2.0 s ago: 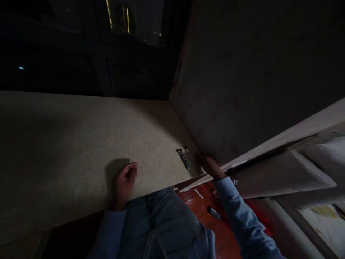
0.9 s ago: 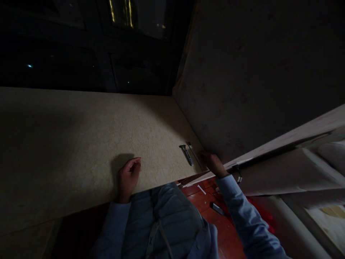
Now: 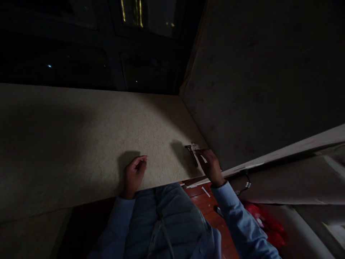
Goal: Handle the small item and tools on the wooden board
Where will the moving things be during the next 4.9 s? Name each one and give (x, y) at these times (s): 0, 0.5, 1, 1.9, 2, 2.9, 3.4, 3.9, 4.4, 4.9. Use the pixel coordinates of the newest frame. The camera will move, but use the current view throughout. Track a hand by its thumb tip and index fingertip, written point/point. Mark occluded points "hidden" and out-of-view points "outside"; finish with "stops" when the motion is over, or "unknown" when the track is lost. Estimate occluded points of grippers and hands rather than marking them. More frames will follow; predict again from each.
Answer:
small clear plastic case: (195, 147) (140, 160) (145, 160) (146, 163) (145, 163) (141, 163) (141, 164) stops
green razor blade cartridge: hidden (208, 161) hidden hidden hidden (144, 162) (140, 164) stops
left hand: (145, 161)/(147, 158) (141, 159)/(140, 153) (147, 166)/(148, 152) (150, 163)/(150, 154) (150, 163)/(150, 154) (144, 169)/(142, 155) (142, 168)/(143, 156) (144, 170)/(143, 157) stops
right hand: (198, 155)/(192, 152) (143, 167)/(140, 167) (190, 158)/(184, 154) (210, 162)/(206, 163) (210, 162)/(208, 163) (146, 165)/(150, 160) (144, 166)/(148, 161) (146, 172)/(147, 161) (146, 171)/(144, 163) (145, 171)/(143, 164)

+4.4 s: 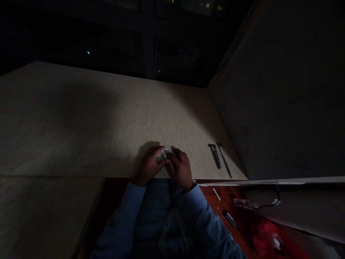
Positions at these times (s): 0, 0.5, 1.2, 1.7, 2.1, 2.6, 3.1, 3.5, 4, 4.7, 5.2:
small clear plastic case: (165, 153) (165, 153) (166, 152) (165, 153) (165, 154) (133, 150) (123, 147) stops
green razor blade cartridge: (166, 155) (166, 154) (166, 154) (166, 154) (167, 154) (134, 151) (124, 147) stops
left hand: (166, 159)/(166, 147) (166, 159)/(165, 148) (164, 158)/(166, 148) (165, 158)/(166, 148) (164, 158)/(166, 148) (130, 155)/(133, 145) (120, 153)/(123, 140) (128, 149)/(120, 142) (128, 150)/(120, 143) (128, 151)/(120, 143) (127, 151)/(117, 144)

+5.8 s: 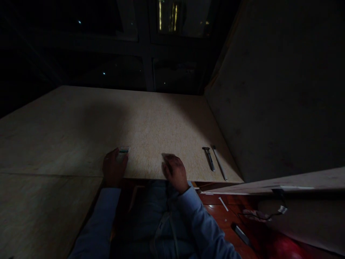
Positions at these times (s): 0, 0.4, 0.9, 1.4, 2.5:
dark razor: (209, 158) (209, 158) (209, 158) (207, 153) (133, 153)
thin gray toothbrush: (219, 163) (219, 163) (219, 163) (208, 155) (130, 151)
right hand: (165, 165)/(163, 157) (176, 166)/(173, 160) (220, 159)/(220, 156) (207, 156)/(208, 153) (127, 156)/(135, 150)

